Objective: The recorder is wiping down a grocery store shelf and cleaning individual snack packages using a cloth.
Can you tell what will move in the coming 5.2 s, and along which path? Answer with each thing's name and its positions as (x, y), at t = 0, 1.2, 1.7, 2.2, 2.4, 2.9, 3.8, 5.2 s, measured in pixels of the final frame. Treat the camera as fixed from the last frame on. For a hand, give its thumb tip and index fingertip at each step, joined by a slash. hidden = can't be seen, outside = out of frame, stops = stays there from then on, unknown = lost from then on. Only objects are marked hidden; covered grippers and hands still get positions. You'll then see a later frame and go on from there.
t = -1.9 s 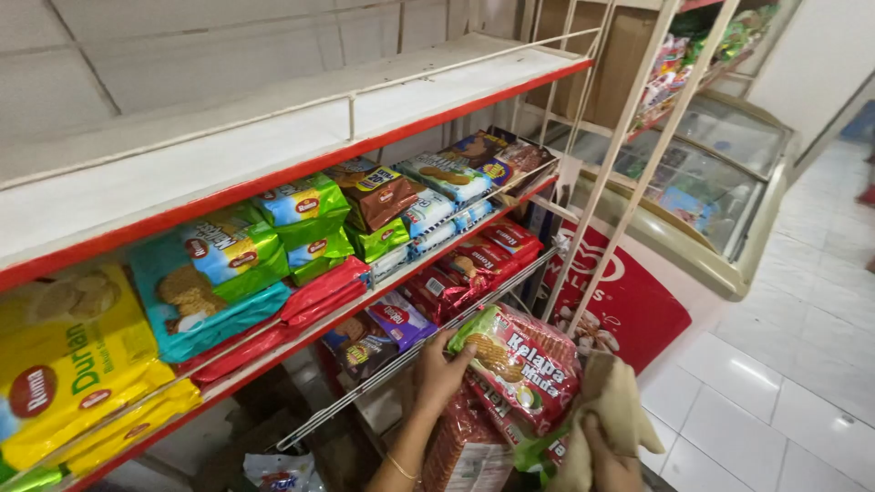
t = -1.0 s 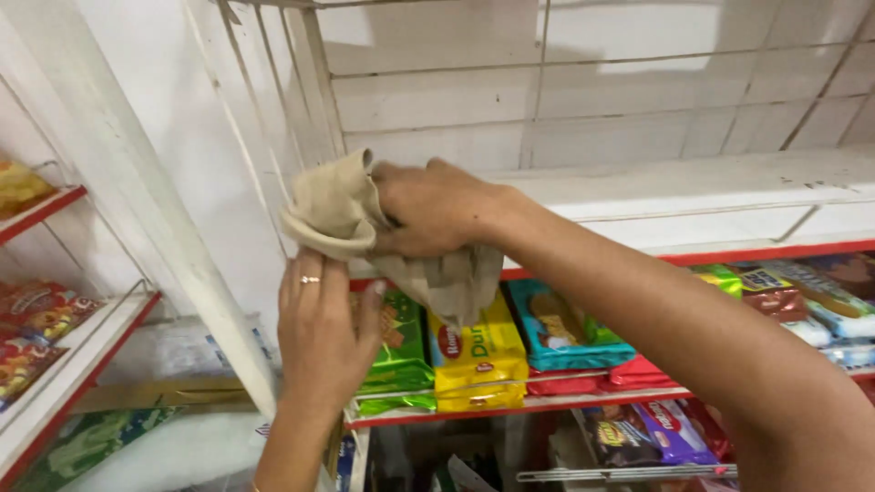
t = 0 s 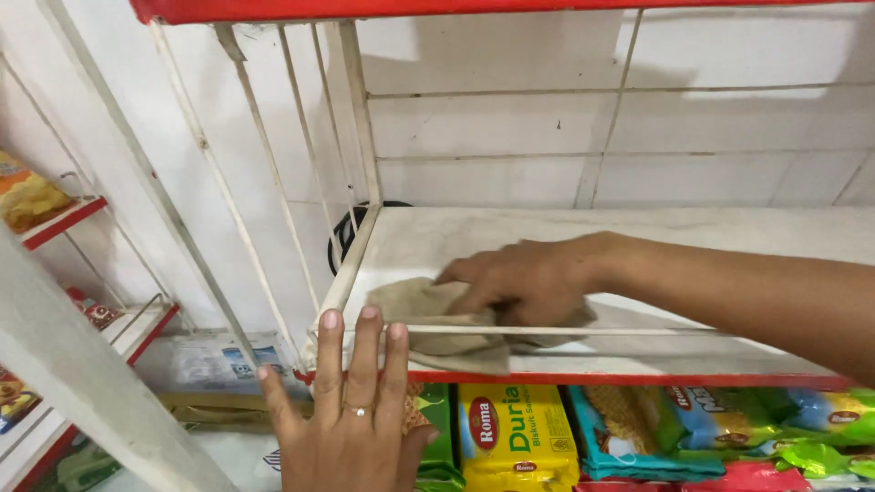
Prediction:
beige cleaning cloth: (437, 321) (355, 271) (479, 243) (403, 249) (411, 251) (517, 260) (754, 234) (610, 268)
left hand: (438, 433)/(403, 331) (440, 399)/(412, 334) (430, 431)/(383, 341) (411, 463)/(380, 373) (402, 471)/(385, 386) (410, 489)/(396, 399) (418, 467)/(399, 397) (448, 427)/(407, 327)
right hand: (515, 317)/(456, 334) (389, 274)/(343, 272) (438, 240)/(421, 252) (385, 235)/(362, 232) (415, 246)/(363, 260) (518, 255)/(474, 268) (742, 230)/(700, 225) (720, 287)/(635, 271)

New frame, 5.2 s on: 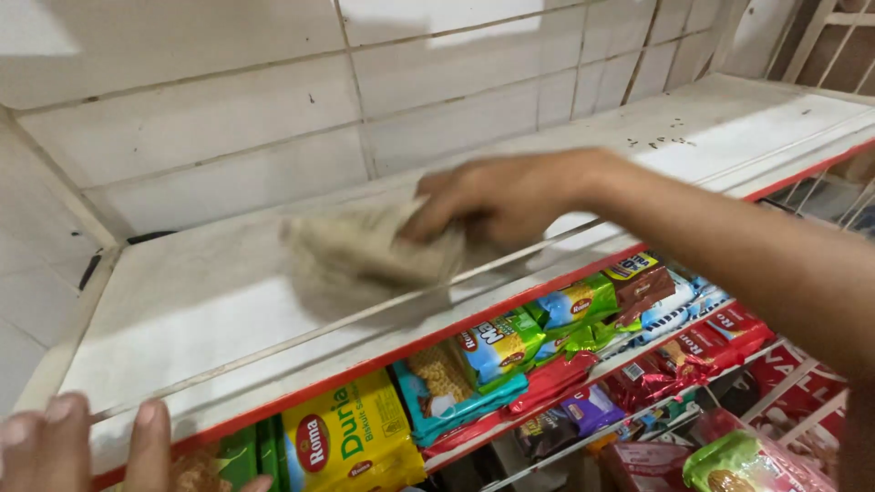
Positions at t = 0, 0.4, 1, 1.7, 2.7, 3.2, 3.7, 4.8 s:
beige cleaning cloth: (376, 253) (715, 149) outside (541, 299) (705, 212) outside outside outside
left hand: (241, 491)/(144, 404) (287, 464)/(192, 383) outside outside (660, 320)/(674, 245) (706, 302)/(674, 242) (665, 297)/(641, 241) (722, 287)/(728, 221)
right hand: (476, 240)/(400, 249) (740, 123)/(725, 125) outside (600, 373)/(521, 287) (727, 249)/(701, 232) outside outside outside

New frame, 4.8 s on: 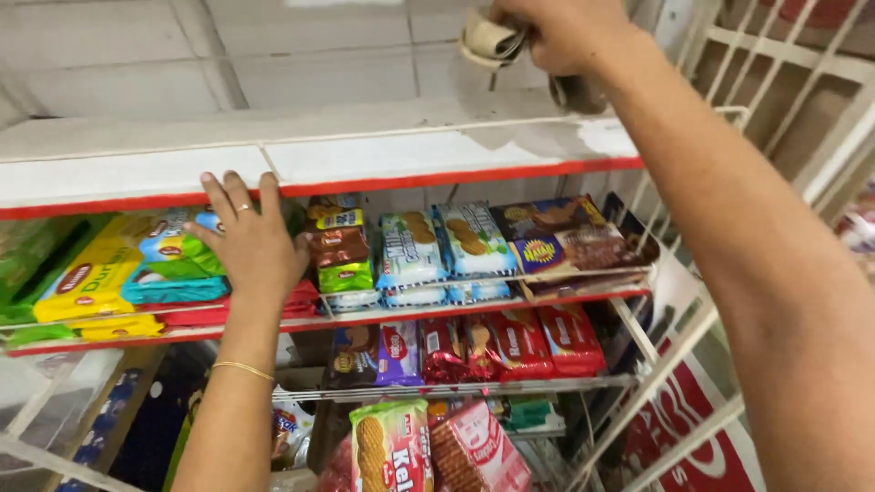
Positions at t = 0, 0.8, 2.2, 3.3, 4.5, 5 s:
beige cleaning cloth: (503, 45) (620, 127) (458, 83) (520, 142) hidden hidden
left hand: (301, 237)/(266, 175) (305, 240)/(256, 181) (304, 234)/(253, 181) (284, 245)/(222, 178) outside outside
right hand: (541, 37)/(500, 19) (586, 111)/(587, 132) (502, 73)/(465, 63) (501, 141)/(497, 140) unknown

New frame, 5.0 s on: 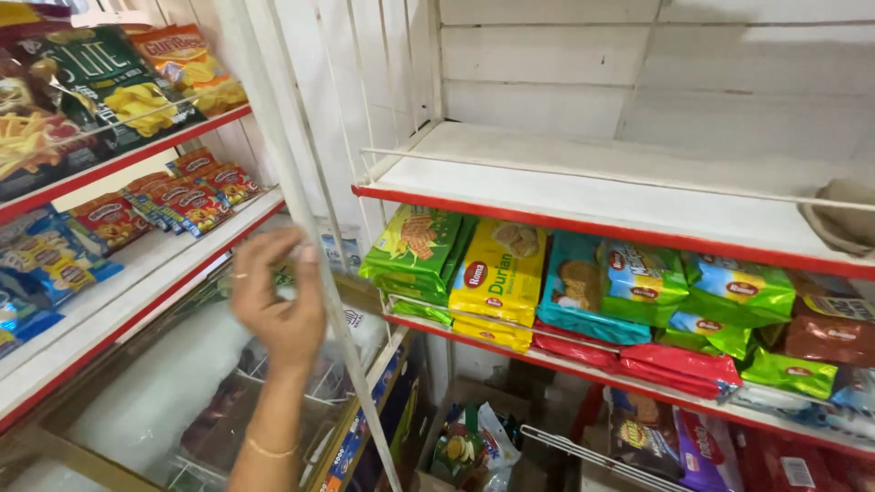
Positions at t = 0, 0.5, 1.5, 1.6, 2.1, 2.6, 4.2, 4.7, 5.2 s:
beige cleaning cloth: hidden (774, 214) (453, 184) (450, 184) (457, 184) (381, 94) (599, 194) outside outside
left hand: (304, 242)/(299, 230) (266, 189)/(286, 187) (335, 196)/(339, 177) (334, 194)/(337, 175) (332, 189)/(338, 164) (332, 190)/(333, 182) (305, 212)/(313, 205) (457, 207)/(443, 187) (478, 196)/(471, 167)

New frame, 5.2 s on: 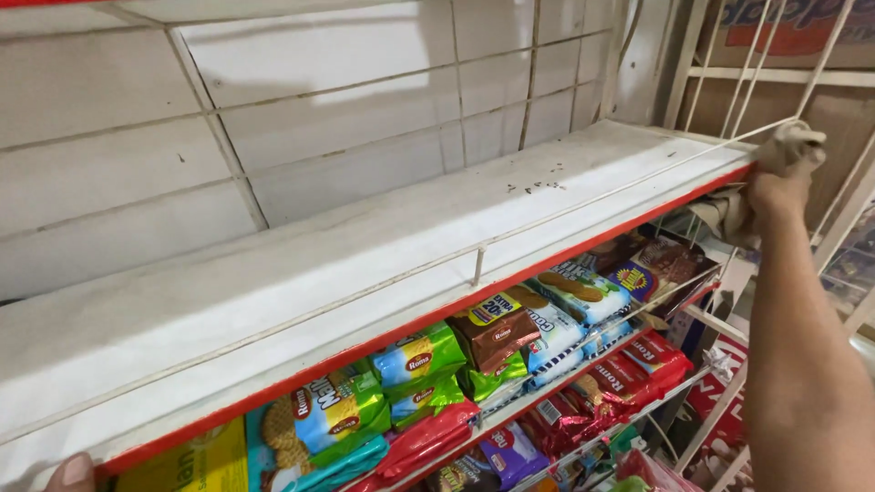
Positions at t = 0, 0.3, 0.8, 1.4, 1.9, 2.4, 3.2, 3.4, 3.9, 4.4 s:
beige cleaning cloth: (766, 171) (713, 214) (530, 339) (436, 342) outside outside outside stops
green and blue Roma Malkist pack: (335, 406) (335, 406) (335, 406) (335, 406) (335, 406) (335, 406) (335, 406) (335, 406) (334, 406) (342, 389)
green and blue Roma Malkist pack: (416, 359) (416, 359) (416, 359) (416, 359) (416, 359) (416, 359) (416, 359) (416, 359) (415, 362) (437, 340)
left hand: (114, 442)/(65, 413) (101, 469)/(14, 442) outside/(84, 476) outside outside outside outside outside (311, 450)/(285, 398) (305, 436)/(311, 411)
right hand: (765, 186)/(797, 139) (704, 192)/(715, 172) (519, 338)/(527, 294) (373, 411)/(394, 366) outside outside outside outside/(221, 485) (427, 424)/(430, 325) (451, 361)/(445, 312)

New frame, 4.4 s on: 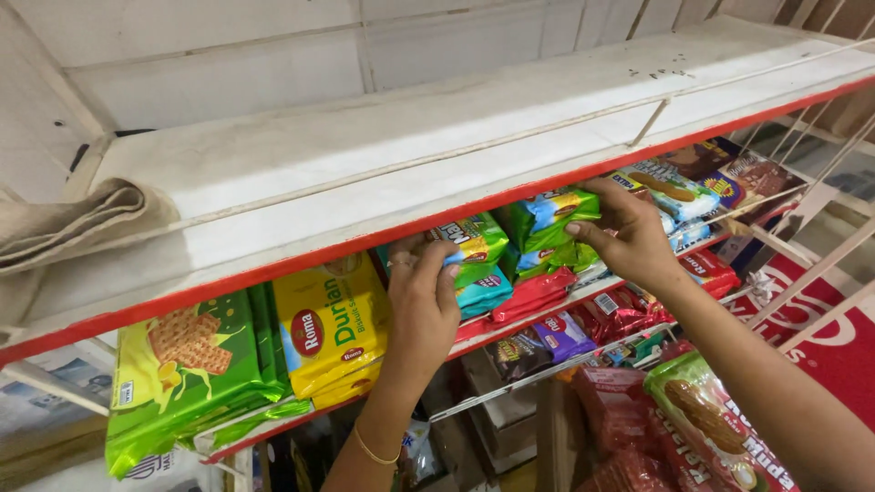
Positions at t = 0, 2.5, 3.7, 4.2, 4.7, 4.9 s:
beige cleaning cloth: (71, 230) (287, 276) (676, 155) (787, 126) outside outside
green and blue Roma Malkist pack: (468, 243) (449, 263) stops
left hand: (456, 267)/(463, 247) (254, 457)/(220, 445) (468, 200)/(428, 175) (550, 202)/(514, 143) (592, 193)/(552, 155) (598, 180)/(548, 145)
right hand: (571, 230)/(575, 183) (242, 237)/(229, 200) (740, 116)/(740, 88) (873, 96)/(865, 70) outside outside

